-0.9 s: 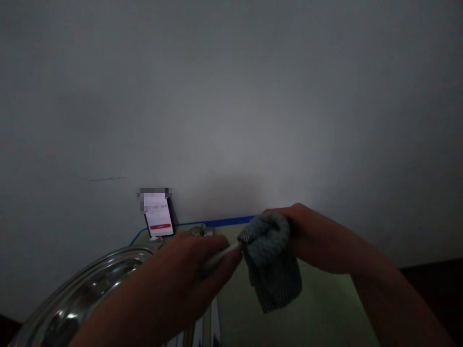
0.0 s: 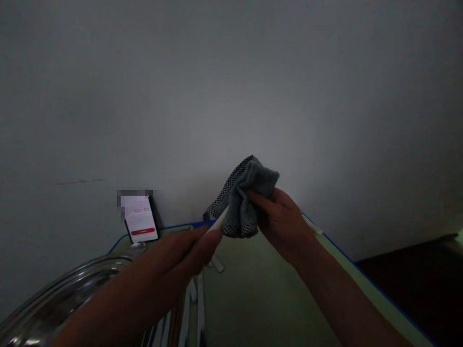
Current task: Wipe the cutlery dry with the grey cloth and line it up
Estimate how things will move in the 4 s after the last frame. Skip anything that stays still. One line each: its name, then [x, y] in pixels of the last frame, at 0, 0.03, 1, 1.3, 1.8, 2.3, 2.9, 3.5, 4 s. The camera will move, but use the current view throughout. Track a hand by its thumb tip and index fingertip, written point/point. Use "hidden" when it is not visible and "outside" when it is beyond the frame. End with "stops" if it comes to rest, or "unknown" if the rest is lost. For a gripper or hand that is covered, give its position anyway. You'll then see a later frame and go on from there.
grey cloth: [244, 196] [245, 196] [230, 210] [240, 234] [233, 213] [226, 214] [222, 217] [212, 227] [214, 248]
white-handled fork: [221, 220] [222, 219] [206, 227] [201, 229] [218, 258] [197, 208] [214, 231] [199, 229] [185, 227]
right hand: [246, 190]/[240, 185] [247, 190]/[241, 184] [231, 206]/[225, 200] [233, 228]/[223, 215] [238, 202]/[226, 209] [239, 200]/[231, 193] [226, 208]/[219, 207] [215, 225]/[210, 219] [221, 240]/[213, 248]

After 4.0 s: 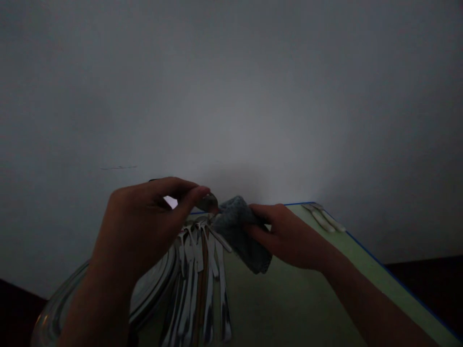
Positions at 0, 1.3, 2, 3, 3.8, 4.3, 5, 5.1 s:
grey cloth: [241, 230] [279, 260] [288, 263] [315, 265] [297, 262] [276, 269] [287, 273] [274, 279]
white-handled fork: [215, 208] [229, 236] [235, 239] [251, 235] [250, 239] [242, 244] [246, 242] [247, 241]
left hand: [209, 193]/[205, 197] [227, 214]/[216, 234] [226, 234]/[227, 240] [236, 234]/[234, 244] [238, 238]/[240, 246] [242, 240]/[241, 252] [236, 232]/[234, 244] [244, 240]/[242, 250]
right hand: [247, 223]/[239, 230] [252, 248]/[249, 252] [251, 243]/[252, 251] [288, 245]/[285, 245] [274, 252]/[277, 255] [260, 257]/[265, 260] [266, 256]/[272, 257] [255, 256]/[263, 262]

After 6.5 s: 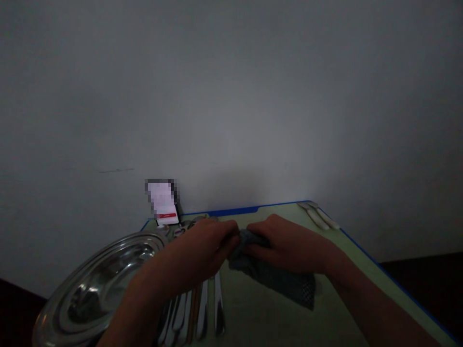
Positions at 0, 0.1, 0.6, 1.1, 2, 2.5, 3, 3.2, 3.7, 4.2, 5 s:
grey cloth: [272, 275] [271, 275] [289, 261] [267, 269] [282, 293] [282, 293] [282, 293] [282, 293] [282, 293] [282, 293] [259, 287]
white-handled fork: [240, 234] [240, 234] [242, 232] [238, 227] [232, 221] [307, 227] [294, 216] [298, 213] [306, 212] [307, 210] [309, 217]
left hand: [236, 240]/[231, 252] [236, 240]/[232, 250] [216, 224]/[210, 236] [235, 237]/[234, 247] [216, 215]/[216, 222] [280, 251]/[269, 227] [283, 266]/[273, 244] [284, 268]/[273, 245] [285, 268]/[273, 245] [284, 267]/[273, 244] [228, 273]/[227, 249]
right hand: [246, 249]/[255, 251] [245, 250]/[254, 251] [263, 247]/[268, 247] [247, 251]/[253, 256] [263, 258]/[255, 240] [307, 234]/[301, 227] [299, 226]/[290, 215] [300, 221]/[296, 212] [305, 222]/[305, 212] [312, 221]/[309, 209] [259, 296]/[244, 269]

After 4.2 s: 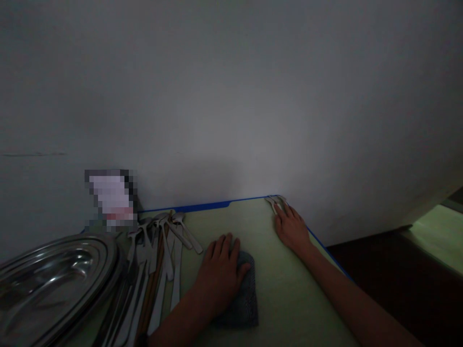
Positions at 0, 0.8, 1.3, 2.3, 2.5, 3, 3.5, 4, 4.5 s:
grey cloth: [242, 296] [220, 286] [224, 277] [224, 277] [224, 277] [216, 287] [225, 230] [232, 223] [232, 222]
steel spoon: [190, 235] [190, 235] hidden hidden hidden [189, 245] [196, 248] [196, 248] [191, 249]
left hand: [247, 264]/[239, 241] [187, 277]/[188, 251] [197, 267]/[196, 247] [201, 258]/[201, 246] [201, 258]/[201, 246] [189, 256]/[195, 244] [199, 264]/[206, 254] [195, 263]/[197, 251] [196, 265]/[201, 247]
right hand: [277, 216]/[276, 205] [217, 298]/[204, 271] [283, 202]/[283, 198] [276, 214]/[282, 202] [277, 214]/[283, 202] [216, 284]/[209, 262] [221, 243]/[224, 225] [228, 240]/[226, 225] [228, 241]/[224, 229]

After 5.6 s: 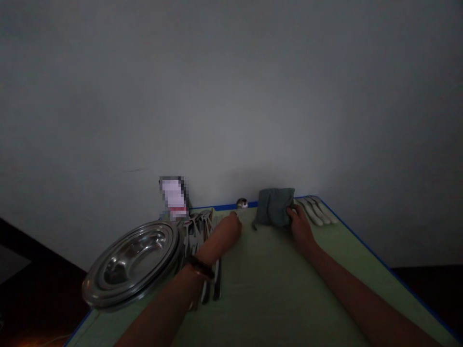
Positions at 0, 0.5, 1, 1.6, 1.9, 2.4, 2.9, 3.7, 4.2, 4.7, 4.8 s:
grey cloth: [275, 207] [262, 221] [258, 228] [252, 232] [259, 222] [264, 227] [261, 228] [259, 231] [267, 224] [262, 230] [264, 227]
steel spoon: [238, 214] [231, 232] [237, 234] [243, 242] [247, 246] [248, 248] [247, 245] [246, 249] [250, 249] stops
left hand: [245, 222]/[243, 219] [234, 234]/[236, 238] [239, 239]/[244, 243] [248, 252]/[248, 272] [248, 253]/[251, 269] [248, 253]/[253, 270] [247, 252]/[250, 272] [251, 253]/[253, 270] [252, 256]/[253, 275] [251, 250]/[252, 267] [252, 252]/[251, 272]
right hand: [287, 208]/[284, 204] [274, 209]/[265, 214] [274, 210]/[256, 221] [254, 231]/[251, 226] [264, 216]/[262, 215] [263, 222]/[263, 218] [261, 228]/[261, 220] [259, 220]/[252, 227] [266, 215]/[262, 215] [262, 220]/[256, 221] [264, 218]/[260, 216]

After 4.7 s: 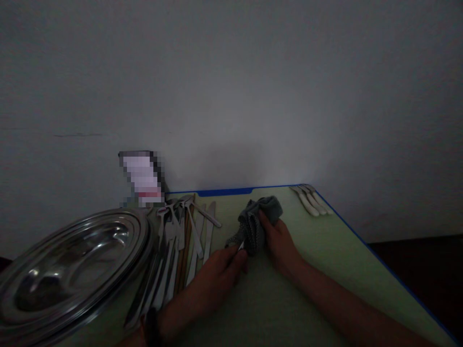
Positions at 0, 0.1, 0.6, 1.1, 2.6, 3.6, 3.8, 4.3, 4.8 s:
grey cloth: [255, 222] [258, 218] [265, 213] [247, 235] [259, 219] [261, 221] [253, 220] [259, 223] [254, 223]
steel spoon: [241, 247] [243, 245] [254, 253] [245, 219] [241, 242] [244, 232] [243, 236] [243, 244] [239, 246]
left hand: [246, 249]/[246, 269] [248, 252]/[245, 276] [253, 276]/[254, 307] [244, 260]/[243, 283] [241, 250]/[243, 270] [242, 245]/[235, 271] [242, 246]/[238, 271] [244, 250]/[241, 274] [243, 250]/[240, 272]
right hand: [259, 212]/[250, 212] [261, 209]/[255, 206] [265, 206]/[259, 207] [244, 225]/[242, 227] [255, 213]/[256, 207] [267, 203]/[257, 210] [256, 211]/[254, 205] [258, 207]/[255, 209] [256, 213]/[255, 210]

